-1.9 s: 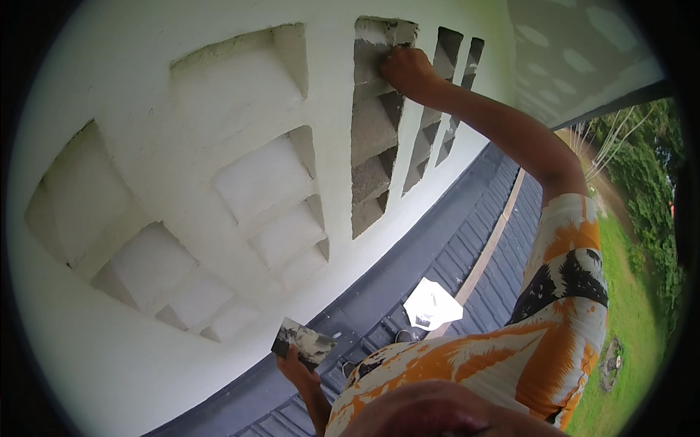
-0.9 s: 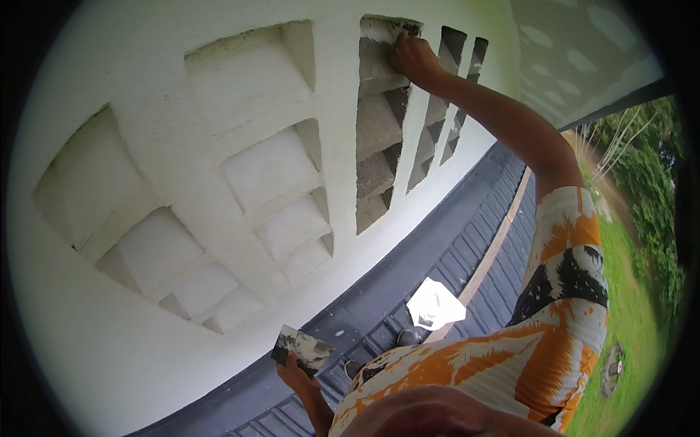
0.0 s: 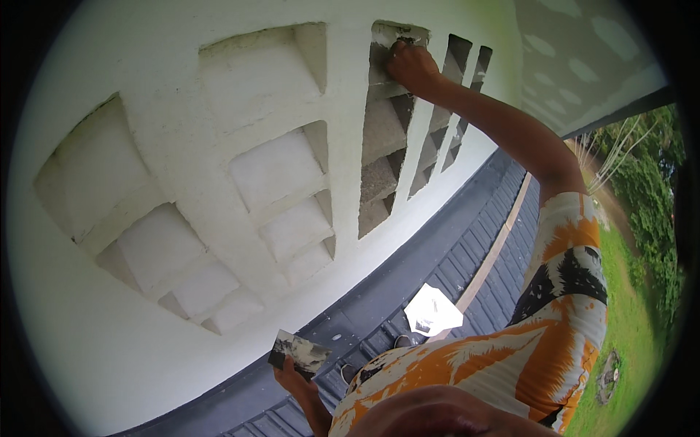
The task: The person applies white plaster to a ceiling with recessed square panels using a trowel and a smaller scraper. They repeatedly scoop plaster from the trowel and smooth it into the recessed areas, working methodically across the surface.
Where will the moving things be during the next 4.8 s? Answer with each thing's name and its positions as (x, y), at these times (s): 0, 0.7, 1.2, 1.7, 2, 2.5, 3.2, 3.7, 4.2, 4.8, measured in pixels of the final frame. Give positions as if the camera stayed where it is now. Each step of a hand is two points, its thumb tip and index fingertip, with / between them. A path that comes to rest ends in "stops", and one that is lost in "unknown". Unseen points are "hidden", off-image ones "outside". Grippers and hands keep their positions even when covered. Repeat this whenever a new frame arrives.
wide metal plastering trowel: (299, 354) (298, 349) (297, 351) (300, 340) (304, 344) (336, 327) (359, 311) stops
small wooden-handled scraper: (404, 42) (403, 40) (408, 59) (440, 41) (447, 59) (429, 51) (427, 75) (437, 58) (416, 76) (422, 74)
left hand: (290, 357)/(283, 349) (289, 353)/(283, 345) (288, 355)/(282, 347) (290, 344)/(285, 337) (294, 348)/(289, 340) (326, 330)/(320, 323) (349, 316)/(341, 308) stops
right hand: (407, 66)/(406, 67) (403, 61)/(404, 62) (418, 73)/(418, 70) (444, 58)/(444, 43) (452, 75)/(450, 61) (435, 76)/(433, 60) (437, 74)/(434, 69) (445, 76)/(441, 66) (429, 94)/(422, 80) (427, 95)/(423, 81)

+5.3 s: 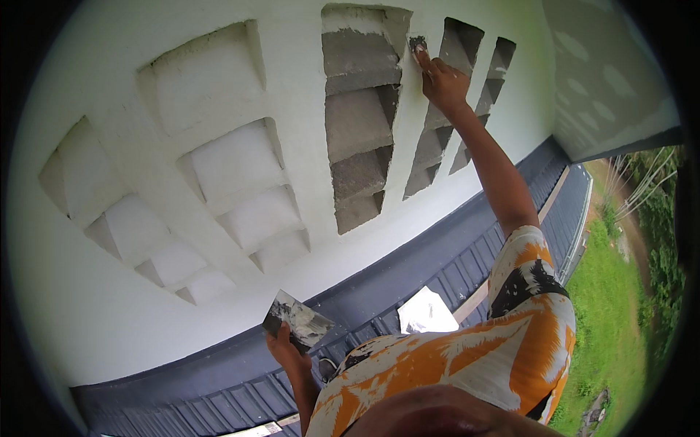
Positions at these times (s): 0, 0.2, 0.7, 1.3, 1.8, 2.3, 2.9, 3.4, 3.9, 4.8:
wide metal plastering trowel: (297, 321) (292, 335) (265, 325) (295, 320) (299, 317) (270, 329) (275, 334) (280, 333) (289, 333) (291, 331)
small wooden-handled scraper: (418, 46) (439, 21) (444, 61) (428, 87) (415, 54) (417, 38) (412, 47) (425, 53) (445, 14) (433, 20)
left hand: (285, 324)/(281, 316) (280, 338)/(276, 328) (255, 326)/(253, 317) (283, 323)/(279, 314) (288, 320)/(285, 310) (257, 332)/(256, 323) (262, 336)/(260, 326) (268, 335)/(265, 327) (273, 336)/(271, 326) (276, 335)/(274, 325)
right hand: (430, 63)/(422, 47) (445, 45)/(439, 29) (445, 76)/(443, 59) (441, 106)/(433, 91) (431, 43)/(429, 35) (424, 25)/(430, 21) (418, 37)/(423, 31) (442, 46)/(442, 42) (466, 12)/(464, 19) (451, 16)/(455, 13)

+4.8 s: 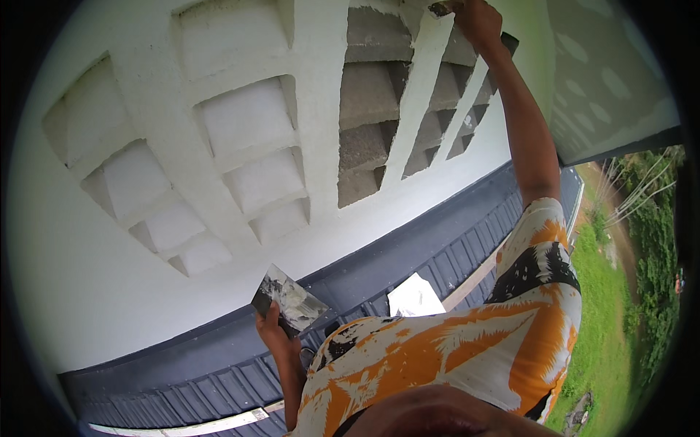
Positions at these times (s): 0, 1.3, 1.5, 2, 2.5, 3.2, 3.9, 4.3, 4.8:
wide metal plastering trowel: (289, 300) (298, 272) (317, 245) (279, 265) (252, 302) (262, 305) (250, 305) stops
small wooden-handled scraper: (442, 9) (378, 121) (342, 221) (436, 5) (427, 13) (437, 46) (414, 21) (409, 20) (413, 35)
left hand: (273, 304)/(270, 294) (282, 273)/(288, 260) (293, 237)/(303, 224) (259, 257)/(266, 245) (239, 303)/(242, 289) (247, 306)/(251, 293) (238, 303)/(243, 295) stops
right hand: (459, 7)/(463, 5) (397, 104)/(398, 98) (347, 207)/(349, 200) (453, 10)/(459, 17) (449, 24)/(455, 30) (441, 49)/(444, 53) (412, 33)/(414, 36) (404, 33)/(406, 35) (409, 50)/(408, 53)

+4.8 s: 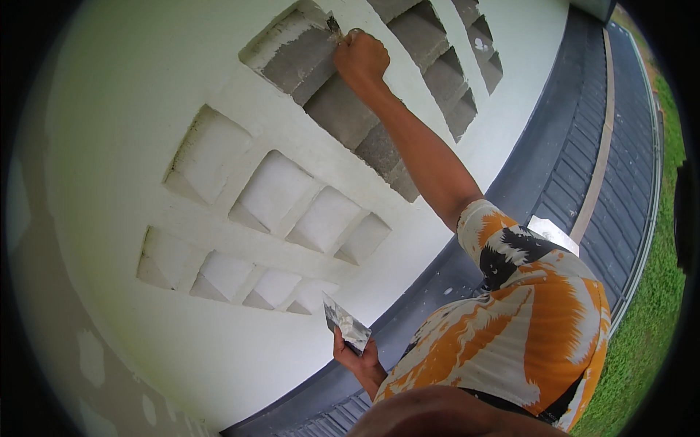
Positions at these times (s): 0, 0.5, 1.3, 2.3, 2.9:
small wooden-handled scraper: (334, 27) (312, 19) (355, 9) (322, 26) (311, 37)
right hand: (343, 43)/(348, 44) (323, 30)/(330, 30) (371, 16)/(373, 19) (330, 30)/(336, 29) (325, 38)/(328, 36)

